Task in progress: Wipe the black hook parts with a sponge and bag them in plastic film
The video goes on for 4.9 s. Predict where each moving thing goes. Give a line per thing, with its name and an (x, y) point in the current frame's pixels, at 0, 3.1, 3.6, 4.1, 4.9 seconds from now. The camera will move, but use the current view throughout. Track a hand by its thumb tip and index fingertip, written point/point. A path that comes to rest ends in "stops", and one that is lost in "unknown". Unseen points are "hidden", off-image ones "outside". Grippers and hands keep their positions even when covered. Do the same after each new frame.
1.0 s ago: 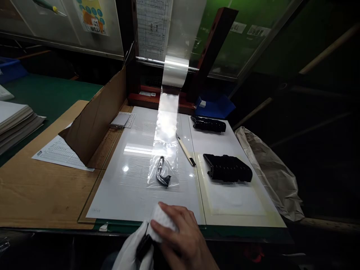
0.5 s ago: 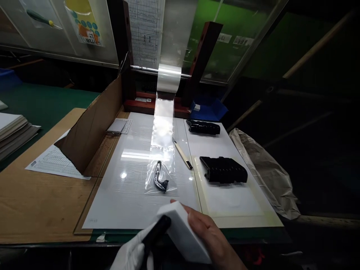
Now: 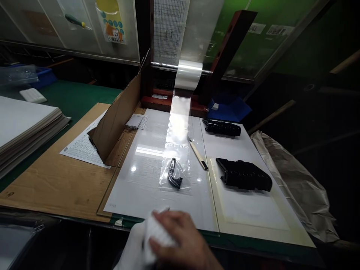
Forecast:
white sponge: (156, 236) (145, 157) stops
black hook part: hidden hidden (231, 236) (188, 163) (179, 161)
cream-handled knife: (198, 154) (198, 154) (198, 154) (198, 149) (198, 141)

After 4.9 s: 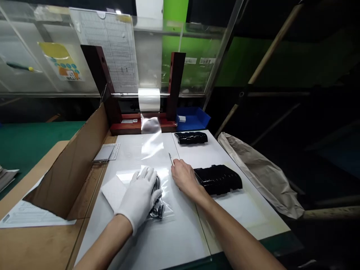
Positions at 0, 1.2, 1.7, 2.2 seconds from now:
cream-handled knife: (172, 160) hidden (164, 153) (167, 156)
clear plastic film sheet: (156, 191) (157, 192) (154, 191) (157, 199)
left hand: (160, 188)/(161, 179) (149, 158)/(148, 145) (150, 162)/(149, 156) (151, 207)/(159, 211)
right hand: (169, 168)/(172, 166) (168, 149)/(168, 145) (162, 160)/(161, 160) (171, 200)/(164, 203)

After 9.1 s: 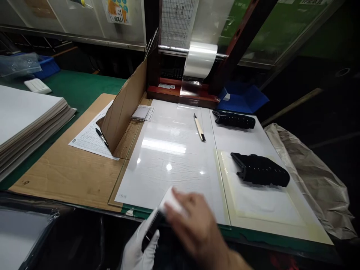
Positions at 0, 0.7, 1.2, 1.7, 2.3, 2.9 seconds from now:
white sponge: (172, 202) (177, 194) (151, 213) (162, 208) (188, 194) (174, 226)
black hook part: (152, 229) (152, 224) (145, 234) (152, 228) (164, 210) (169, 240)
left hand: (156, 234)/(156, 214) (155, 231)/(156, 213) (145, 208)/(154, 206) (153, 204)/(158, 201) (153, 204)/(161, 199) (160, 222)/(159, 204)
right hand: (169, 224)/(160, 216) (171, 216)/(163, 206) (164, 218)/(151, 210) (176, 215)/(160, 205) (187, 211)/(176, 194) (185, 231)/(170, 210)

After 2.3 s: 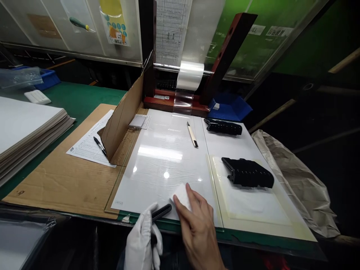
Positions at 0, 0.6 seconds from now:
white sponge: (181, 197) (168, 227)
black hook part: (159, 214) (164, 242)
left hand: (149, 209)/(156, 205) (155, 224)/(154, 208)
right hand: (181, 214)/(170, 198) (177, 230)/(164, 213)

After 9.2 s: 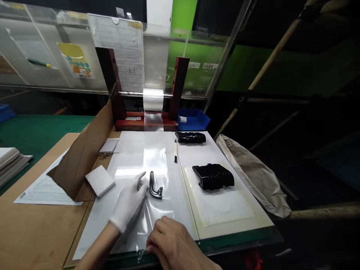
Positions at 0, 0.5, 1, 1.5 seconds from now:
clear plastic film sheet: (151, 206) (150, 188) (150, 196) (154, 176)
left hand: (147, 184)/(148, 176) (146, 203)/(150, 205) (143, 220)/(145, 226) (147, 168)/(144, 179)
right hand: (147, 247)/(150, 251) (157, 193)/(156, 190) (155, 219)/(149, 213) (161, 168)/(160, 162)

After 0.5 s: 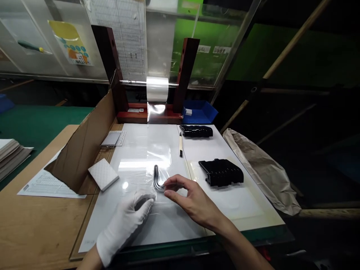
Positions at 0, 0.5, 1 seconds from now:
clear plastic film sheet: (156, 184) (156, 193) (159, 171)
left hand: (151, 199)/(156, 201) (149, 217)/(151, 223) (152, 162)/(149, 174)
right hand: (165, 190)/(163, 187) (162, 217)/(156, 211) (166, 163)/(166, 157)

